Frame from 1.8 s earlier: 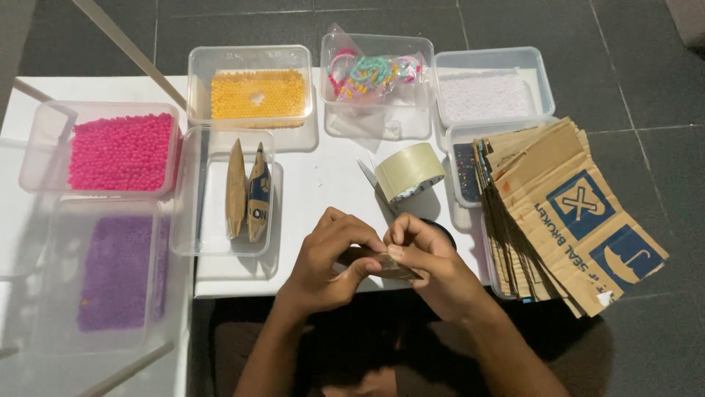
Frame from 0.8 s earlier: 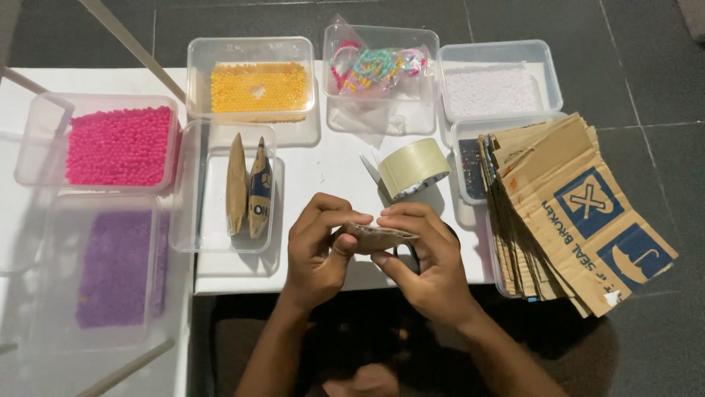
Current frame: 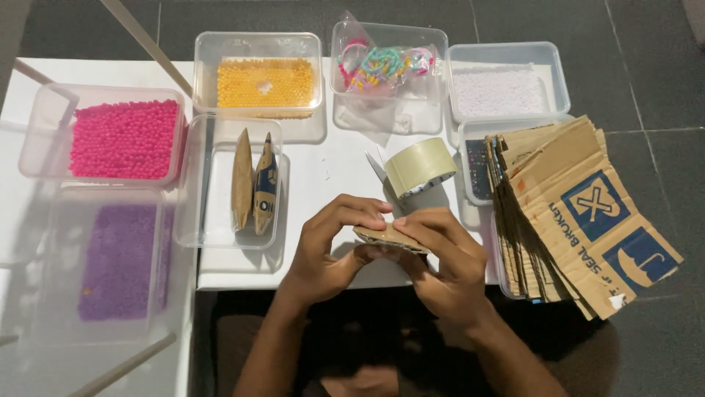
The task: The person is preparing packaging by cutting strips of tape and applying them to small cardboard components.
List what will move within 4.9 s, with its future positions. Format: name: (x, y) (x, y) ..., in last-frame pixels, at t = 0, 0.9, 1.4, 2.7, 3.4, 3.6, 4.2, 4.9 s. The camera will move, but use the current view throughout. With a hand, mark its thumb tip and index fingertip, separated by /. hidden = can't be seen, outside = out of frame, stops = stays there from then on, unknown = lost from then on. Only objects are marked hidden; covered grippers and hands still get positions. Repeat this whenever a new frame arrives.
small folded cardboard packet: (390, 239) (353, 210) (347, 210) stops
roll of clear packing tape: (421, 169) (423, 187) (412, 199) (398, 209) (409, 212) (410, 214) (419, 213) (417, 206)
left hand: (392, 252)/(386, 224) (351, 189)/(331, 166) (374, 204)/(370, 189) (351, 199)/(353, 206) (355, 207)/(359, 220) (353, 210)/(359, 222) (354, 211)/(359, 224) (349, 204)/(356, 210)
right hand: (384, 249)/(394, 227) (428, 211)/(433, 204) (414, 222)/(411, 231) (386, 248)/(434, 198) (427, 229)/(440, 179) (436, 222)/(439, 178) (461, 207)/(434, 173) (450, 209)/(441, 172)

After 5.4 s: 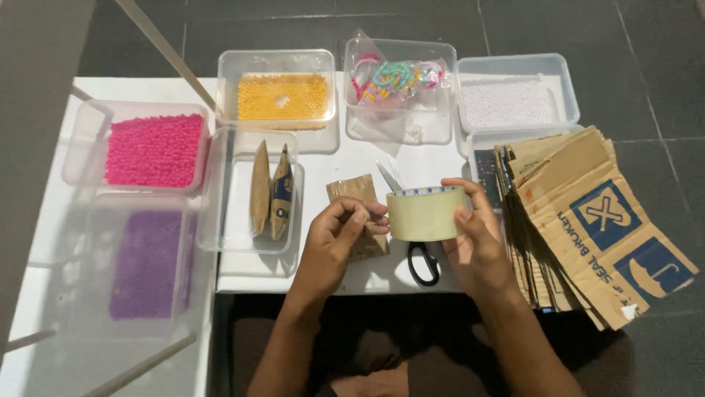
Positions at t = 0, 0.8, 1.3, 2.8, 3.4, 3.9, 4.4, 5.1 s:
roll of clear packing tape: (425, 214) (420, 213) (405, 201) (394, 182) (417, 190) (412, 187) (419, 196) (415, 210)
black-handled scissors: (414, 221) (414, 221) (414, 221) (454, 241) (421, 287) (427, 289) (461, 226) (447, 208)
left hand: (361, 210)/(367, 221) (360, 216)/(367, 226) (344, 209)/(352, 218) (338, 203)/(349, 205) (357, 203)/(368, 207) (351, 200)/(367, 199) (364, 207)/(373, 210) (368, 216)/(377, 226)
right hand: (465, 209)/(447, 183) (475, 204)/(438, 181) (440, 233)/(442, 217) (426, 270)/(453, 219) (428, 349)/(426, 291) (433, 352)/(426, 284) (425, 273)/(458, 216) (416, 255)/(451, 200)

